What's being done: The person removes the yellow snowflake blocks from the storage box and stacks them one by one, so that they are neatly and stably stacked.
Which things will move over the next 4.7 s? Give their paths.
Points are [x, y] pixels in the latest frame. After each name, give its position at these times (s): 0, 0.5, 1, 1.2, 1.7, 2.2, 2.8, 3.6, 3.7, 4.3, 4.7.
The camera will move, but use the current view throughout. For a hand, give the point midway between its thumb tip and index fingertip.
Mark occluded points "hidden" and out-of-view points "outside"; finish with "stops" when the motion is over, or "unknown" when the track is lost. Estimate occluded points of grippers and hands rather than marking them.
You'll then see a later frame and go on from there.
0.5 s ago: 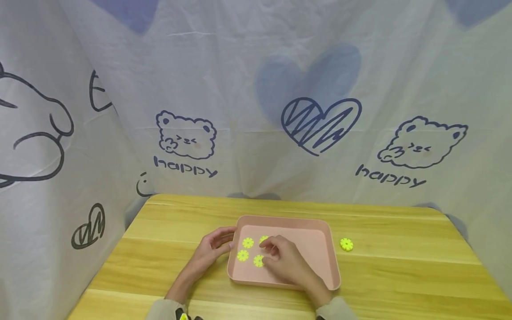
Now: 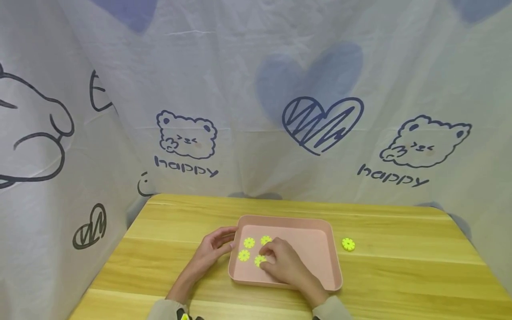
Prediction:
yellow snowflake block: [260, 260] [262, 255] [267, 248] [270, 244] [280, 244] [296, 242] [314, 241] [336, 237] [338, 237] [345, 237] [347, 239]
right hand: [260, 256] [261, 248] [265, 242] [267, 241] [277, 240] [292, 239] [309, 238] [329, 233] [330, 233] [338, 233] [340, 235]

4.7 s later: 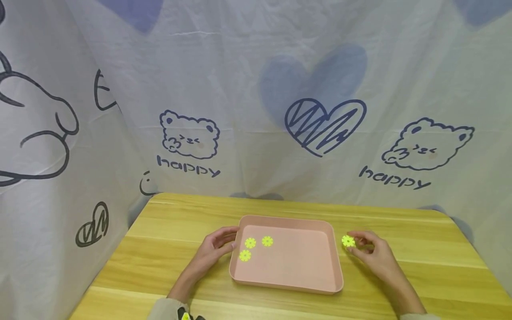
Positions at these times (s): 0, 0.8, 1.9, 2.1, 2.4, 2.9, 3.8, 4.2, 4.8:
right hand: [341, 236] [343, 239] [342, 240] [342, 240] [343, 240] [343, 240] [343, 237] [339, 229] [312, 231]

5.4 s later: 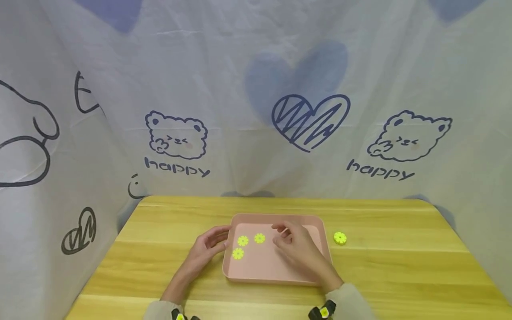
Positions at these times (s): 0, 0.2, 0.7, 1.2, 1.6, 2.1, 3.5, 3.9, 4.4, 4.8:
yellow snowflake block: [259, 238] [259, 238] [260, 238] [262, 241] [267, 237] [274, 235] [293, 238] [301, 238] [312, 234] [321, 232]
right hand: [271, 230] [265, 230] [257, 234] [261, 235] [265, 231] [269, 231] [287, 234] [295, 234] [308, 232] [316, 229]

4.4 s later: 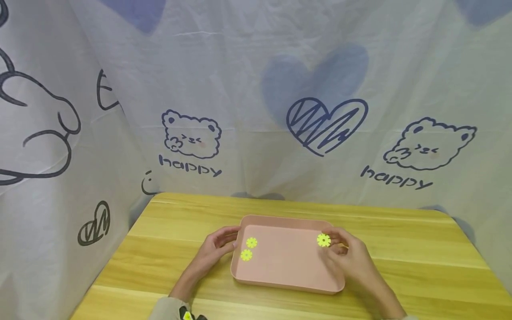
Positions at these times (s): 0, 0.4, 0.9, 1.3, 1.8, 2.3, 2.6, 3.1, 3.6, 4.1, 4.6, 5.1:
yellow snowflake block: [323, 240] [332, 238] [346, 238] [352, 240] [353, 243] stops
right hand: [319, 237] [327, 234] [339, 234] [345, 235] stops

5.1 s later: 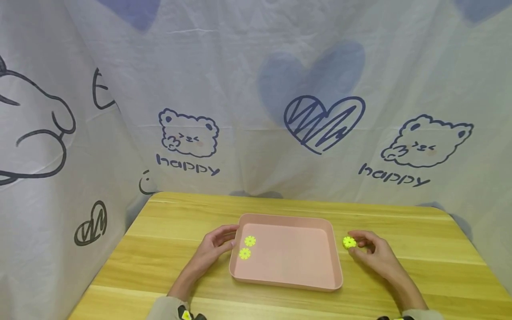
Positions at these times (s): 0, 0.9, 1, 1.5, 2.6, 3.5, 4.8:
yellow snowflake block: [245, 253] [245, 253] [245, 253] [245, 253] [245, 254] [250, 252] [287, 244]
right hand: [342, 236] [324, 229] [318, 230] [291, 235] [247, 247] [250, 246] [284, 240]

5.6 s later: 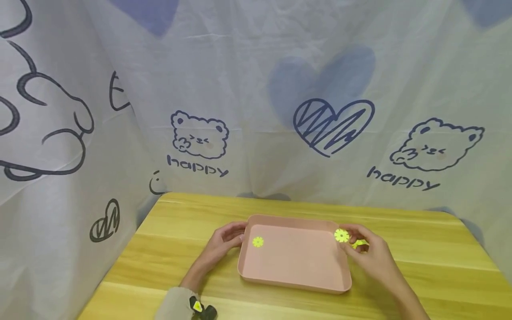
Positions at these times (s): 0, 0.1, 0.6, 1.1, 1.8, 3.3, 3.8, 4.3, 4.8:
yellow snowflake block: [342, 236] [347, 236] [359, 238] [362, 242] [360, 243] stops
right hand: [333, 232] [338, 232] [350, 233] [353, 237] [352, 238] [351, 238] [351, 239] [351, 239] [354, 233]

